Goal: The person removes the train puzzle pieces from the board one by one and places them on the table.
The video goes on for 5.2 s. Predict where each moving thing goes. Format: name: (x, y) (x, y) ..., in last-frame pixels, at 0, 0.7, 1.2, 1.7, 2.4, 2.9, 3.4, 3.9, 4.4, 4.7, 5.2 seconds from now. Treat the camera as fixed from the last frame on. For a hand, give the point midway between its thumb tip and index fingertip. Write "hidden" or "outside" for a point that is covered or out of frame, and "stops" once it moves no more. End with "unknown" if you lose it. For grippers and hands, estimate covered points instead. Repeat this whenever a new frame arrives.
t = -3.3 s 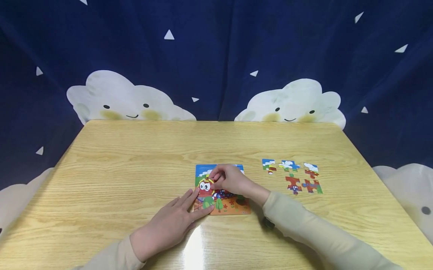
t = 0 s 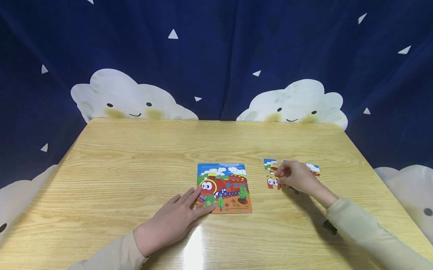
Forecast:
corner puzzle piece with tree and wheels: (242, 199) (242, 199) (242, 199) (242, 199) (250, 197) (278, 203) (314, 206) (320, 205) stops
left hand: (209, 213) (210, 215) (227, 221) stops
right hand: (279, 178) (243, 196) (242, 198) (242, 198) (248, 196) (275, 200) (312, 205) (319, 204) (320, 205) (318, 201) (267, 192)

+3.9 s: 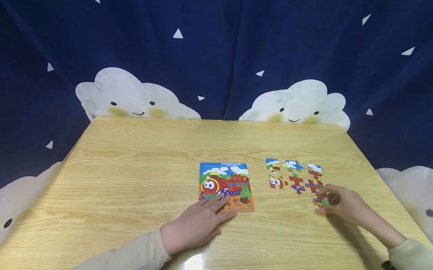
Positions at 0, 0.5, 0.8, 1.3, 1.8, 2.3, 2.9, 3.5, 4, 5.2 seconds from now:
edge puzzle piece with wheels and leaves: (230, 202) (230, 202) (230, 202) (230, 202) (230, 202) (227, 201) (225, 199) (230, 200) (268, 201) (302, 203)
left hand: (231, 221) (231, 221) (230, 219) (229, 221) (218, 222) stops
right hand: (320, 204) (322, 205) (319, 200) (269, 191) (239, 194) (233, 193) (227, 199) (236, 200) (269, 198) (304, 202)

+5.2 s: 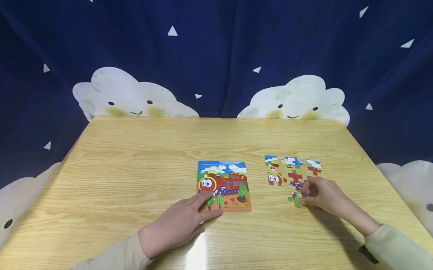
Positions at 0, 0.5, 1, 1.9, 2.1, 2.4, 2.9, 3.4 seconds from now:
corner puzzle piece with train bumper and bush: (206, 196) (206, 196) (206, 196) (208, 196) (207, 197) (206, 197) (225, 196) (254, 196)
left hand: (215, 219) (216, 218) (214, 218) (207, 218) stops
right hand: (303, 198) (289, 195) (243, 190) (216, 191) (212, 193) (209, 196) (226, 195) (253, 193)

